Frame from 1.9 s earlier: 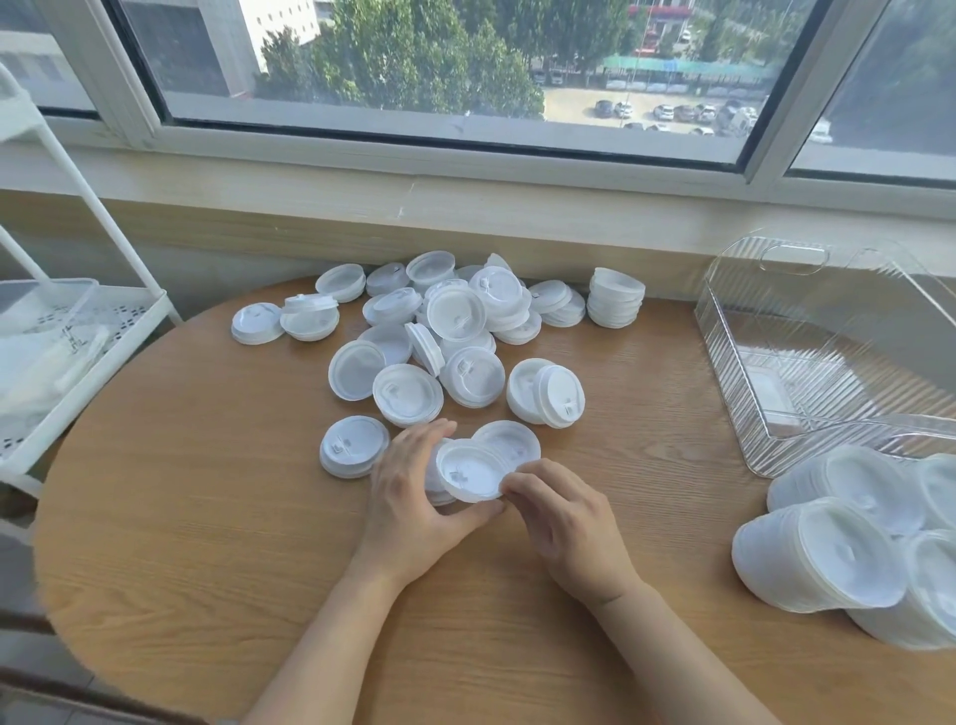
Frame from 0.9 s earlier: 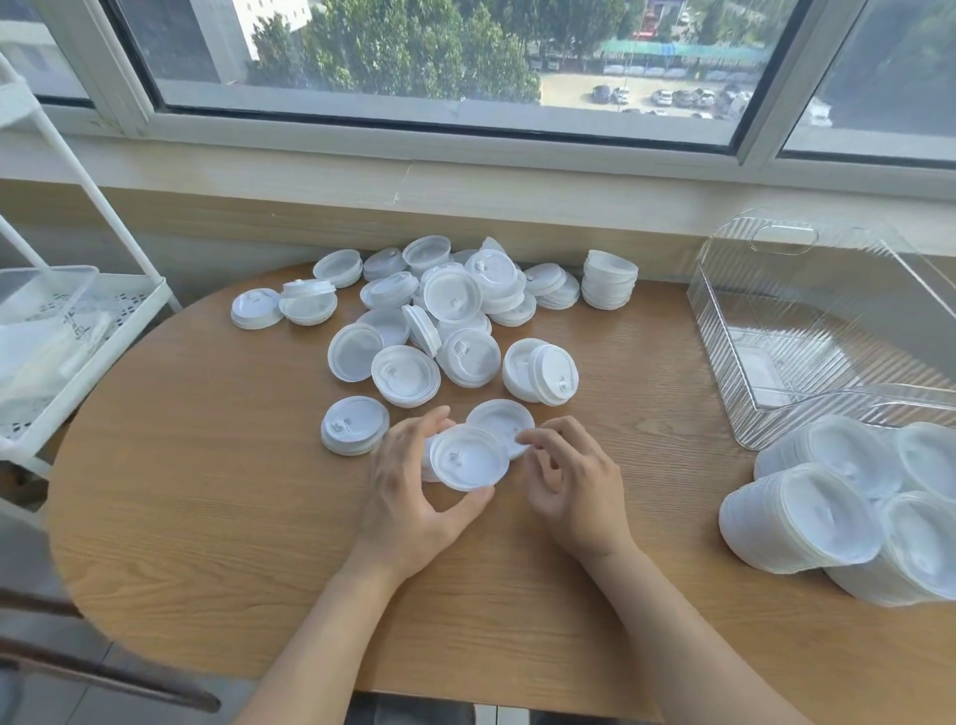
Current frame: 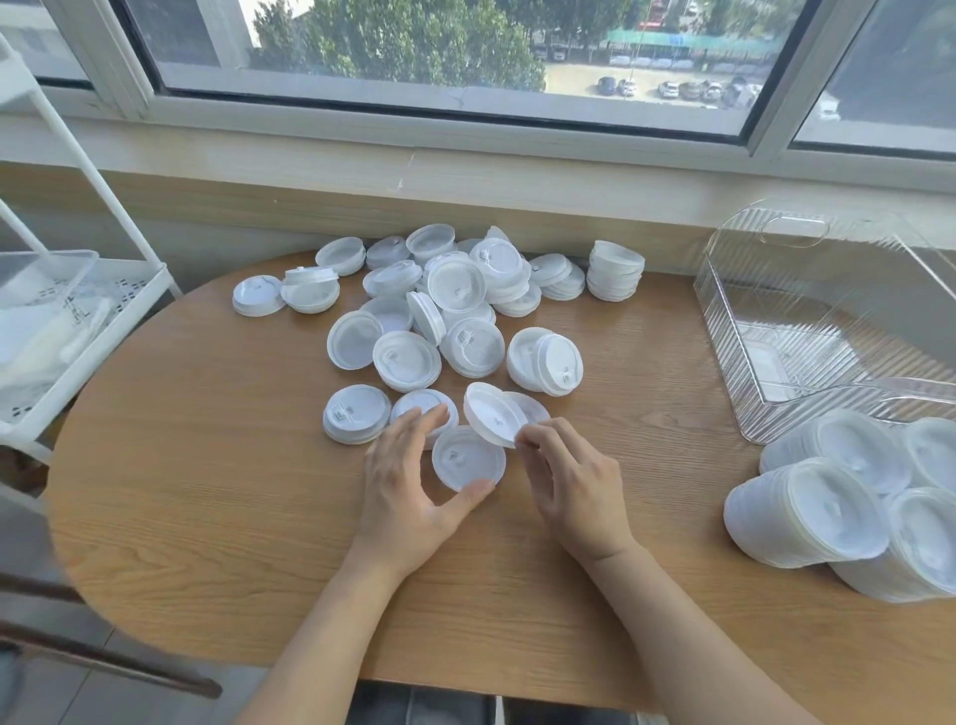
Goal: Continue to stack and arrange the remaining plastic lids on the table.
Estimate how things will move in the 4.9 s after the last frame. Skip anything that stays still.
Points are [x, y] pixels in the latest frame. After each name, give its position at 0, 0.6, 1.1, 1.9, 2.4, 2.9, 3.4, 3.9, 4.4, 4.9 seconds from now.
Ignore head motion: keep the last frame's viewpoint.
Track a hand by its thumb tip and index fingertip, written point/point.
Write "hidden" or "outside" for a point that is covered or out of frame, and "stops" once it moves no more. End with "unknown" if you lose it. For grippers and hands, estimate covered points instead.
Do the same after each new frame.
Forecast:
white plastic lid: [494, 414] [456, 462] hidden hidden hidden hidden hidden hidden hidden hidden
white plastic lid: [521, 414] [521, 414] [515, 423] [467, 466] hidden hidden hidden hidden hidden hidden
white plastic lid: [559, 363] [559, 363] [559, 363] [559, 363] [559, 363] [559, 363] [559, 363] [565, 367] [534, 416] [531, 439]
left hand: [491, 480]/[447, 413] [482, 507]/[431, 423] [484, 511]/[438, 422] [488, 509]/[442, 423] [479, 494]/[450, 431] [483, 497]/[449, 430] [487, 503]/[454, 428] [489, 505]/[456, 430] [487, 504]/[456, 436] [495, 506]/[459, 433]
right hand: [528, 440]/[526, 439] [515, 468]/[492, 471] [525, 457]/[527, 452] [502, 473]/[501, 433] [491, 476]/[495, 432] [493, 477]/[500, 428] [537, 395]/[589, 339] [535, 395]/[581, 338] [547, 416]/[544, 406] [544, 423]/[552, 397]

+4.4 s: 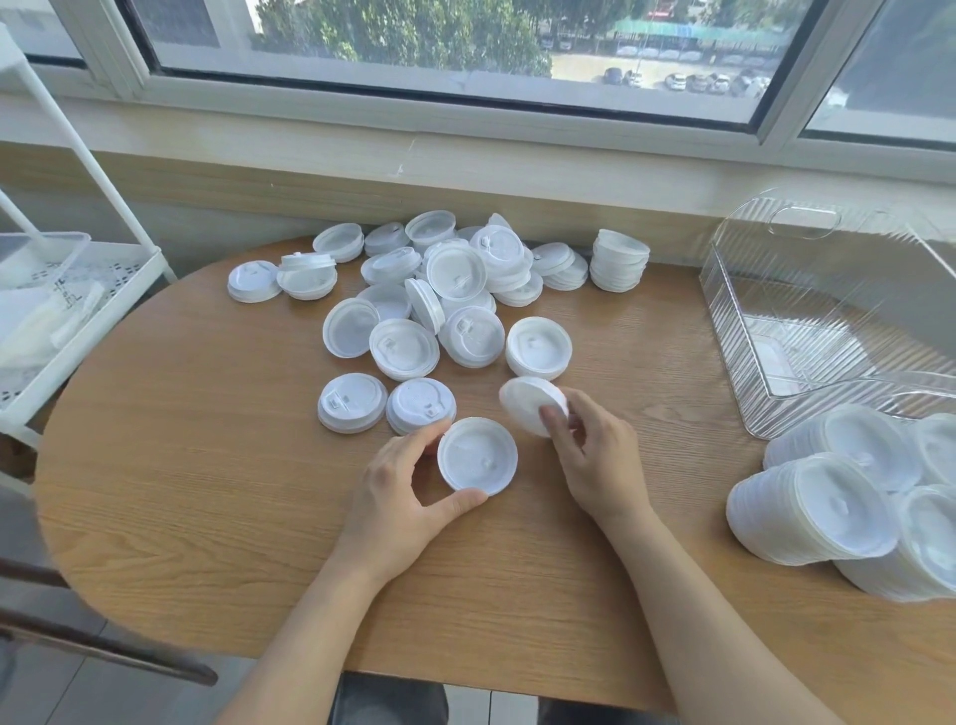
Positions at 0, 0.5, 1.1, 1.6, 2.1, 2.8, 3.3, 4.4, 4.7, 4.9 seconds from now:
white plastic lid: [533, 407] [530, 430] [484, 454] [478, 453] hidden hidden hidden hidden hidden hidden
white plastic lid: [538, 347] [538, 347] [538, 347] [538, 347] [537, 345] [554, 344] [471, 429] [469, 447] hidden hidden
right hand: [547, 407]/[544, 397] [544, 414]/[552, 387] [502, 439]/[500, 411] [479, 447]/[485, 413] [541, 371]/[544, 367] [569, 369]/[568, 372] [506, 452]/[505, 454] [488, 448]/[488, 404] [538, 403]/[543, 377] [548, 396]/[549, 394]

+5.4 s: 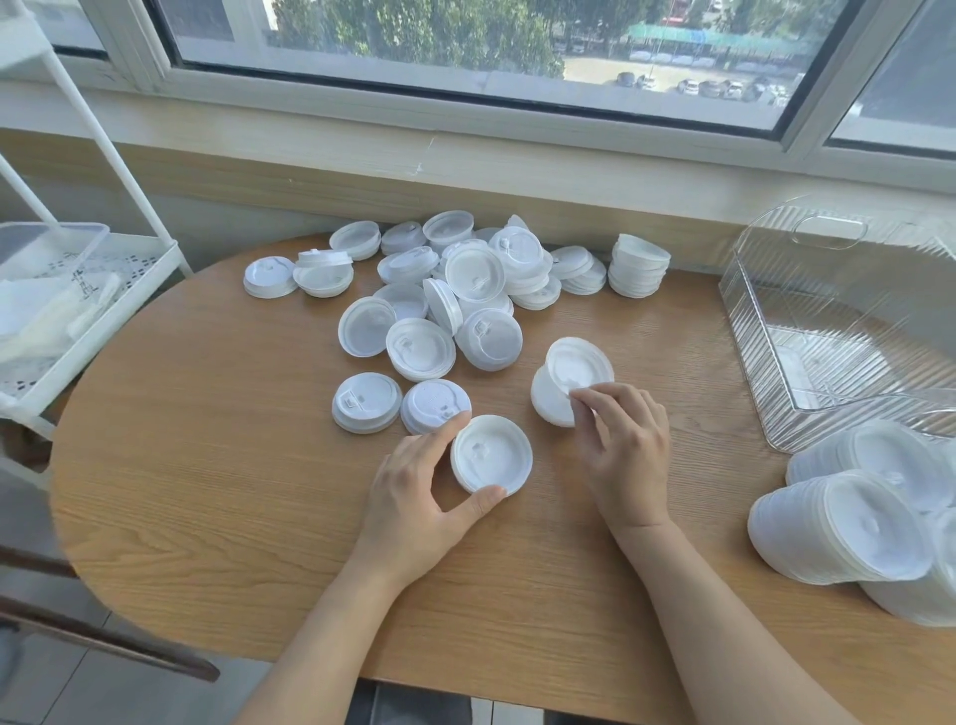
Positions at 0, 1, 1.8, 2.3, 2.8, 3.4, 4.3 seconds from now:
white plastic lid: [580, 368] [499, 455] [493, 455] hidden hidden hidden hidden
white plastic lid: [559, 398] [559, 398] [559, 398] [559, 398] [567, 394] [564, 398] [496, 446]
right hand: [584, 400]/[580, 399] [528, 459]/[529, 410] [513, 459]/[514, 414] [544, 440]/[544, 409] [566, 430]/[565, 422] [580, 428]/[578, 426] [514, 480]/[509, 469]

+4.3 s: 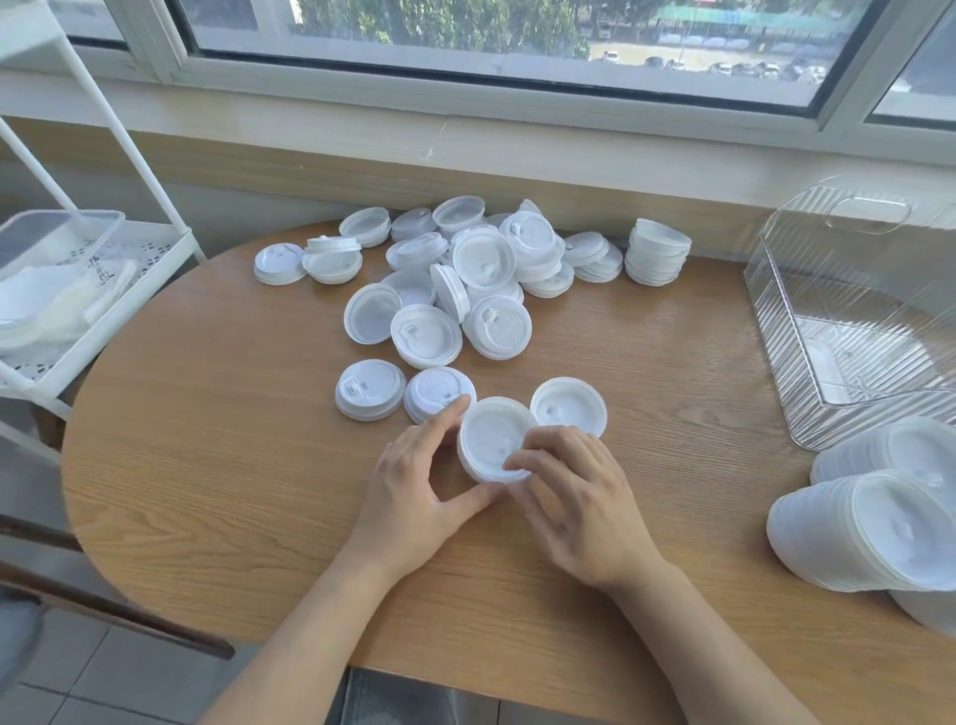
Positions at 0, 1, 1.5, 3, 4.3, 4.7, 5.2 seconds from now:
white plastic lid: [568, 410] [568, 410] [568, 410] [505, 428] [509, 440] hidden hidden
white plastic lid: hidden hidden hidden [572, 416] [572, 416] [581, 403] [518, 432]
left hand: [507, 488]/[470, 401] [493, 471]/[469, 403] [492, 470]/[468, 403] [502, 475]/[474, 399] [483, 453]/[481, 404] stops
right hand: [516, 471]/[512, 459] [517, 447]/[521, 405] [546, 440]/[549, 409] [530, 458]/[525, 463] [578, 455]/[572, 430] [587, 439]/[584, 435] [538, 465]/[532, 464]

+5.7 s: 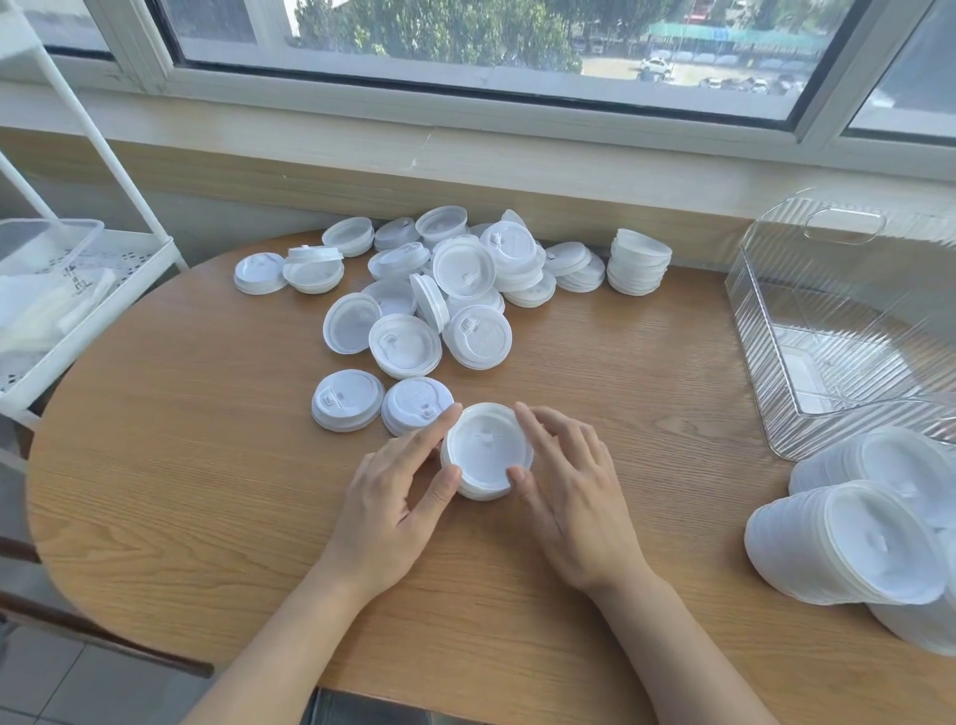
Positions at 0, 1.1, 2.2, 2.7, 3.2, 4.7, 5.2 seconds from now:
stack of white plastic lids: [487, 451] [442, 464] [371, 449] [428, 456] [438, 462] [441, 461] [433, 416]
translucent white plastic lid: [417, 405] [417, 405] [448, 426] [492, 439] [443, 446] [439, 456] hidden
left hand: [460, 465]/[462, 409] [470, 504]/[428, 419] [400, 485]/[350, 406] [461, 496]/[412, 408] [462, 514]/[424, 419] [453, 513]/[417, 410] [450, 451]/[403, 379]
right hand: [515, 458]/[523, 404] [470, 469]/[472, 419] [429, 463]/[476, 364] [454, 471]/[516, 368] [405, 478]/[446, 385] [446, 477]/[459, 410] [462, 383]/[497, 318]

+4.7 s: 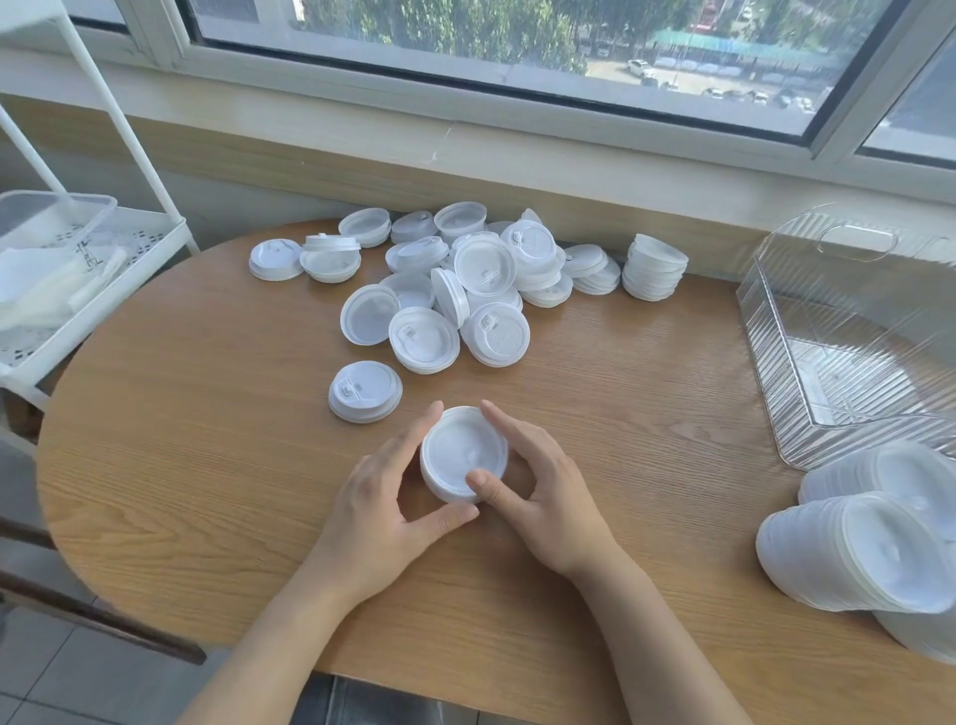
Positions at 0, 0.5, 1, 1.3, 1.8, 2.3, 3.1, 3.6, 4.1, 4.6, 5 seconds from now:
stack of white plastic lids: [465, 456] [455, 411] [455, 410] [460, 416] [465, 419] [467, 425] [471, 424] [472, 422] [472, 422] [470, 420] [425, 429]
translucent white plastic lid: [496, 333] [496, 333] [506, 332] [528, 359] [542, 380] [474, 410] [472, 415] hidden hidden hidden hidden
left hand: [477, 508]/[442, 405] [472, 447]/[425, 373] [475, 447]/[427, 375] [478, 454]/[436, 377] [482, 460]/[439, 378] [484, 468]/[448, 378] [459, 434]/[447, 379] [465, 437]/[441, 374] [460, 437]/[444, 380] [464, 435]/[443, 374] [457, 462]/[404, 383]
right hand: [471, 473]/[482, 406] [481, 379]/[518, 316] [483, 355]/[524, 299] [503, 383]/[551, 323] [516, 410]/[565, 374] [462, 455]/[500, 414] [484, 424]/[491, 370] [478, 435]/[498, 366] [474, 439]/[490, 373] [475, 440]/[489, 373] [467, 378]/[459, 360]

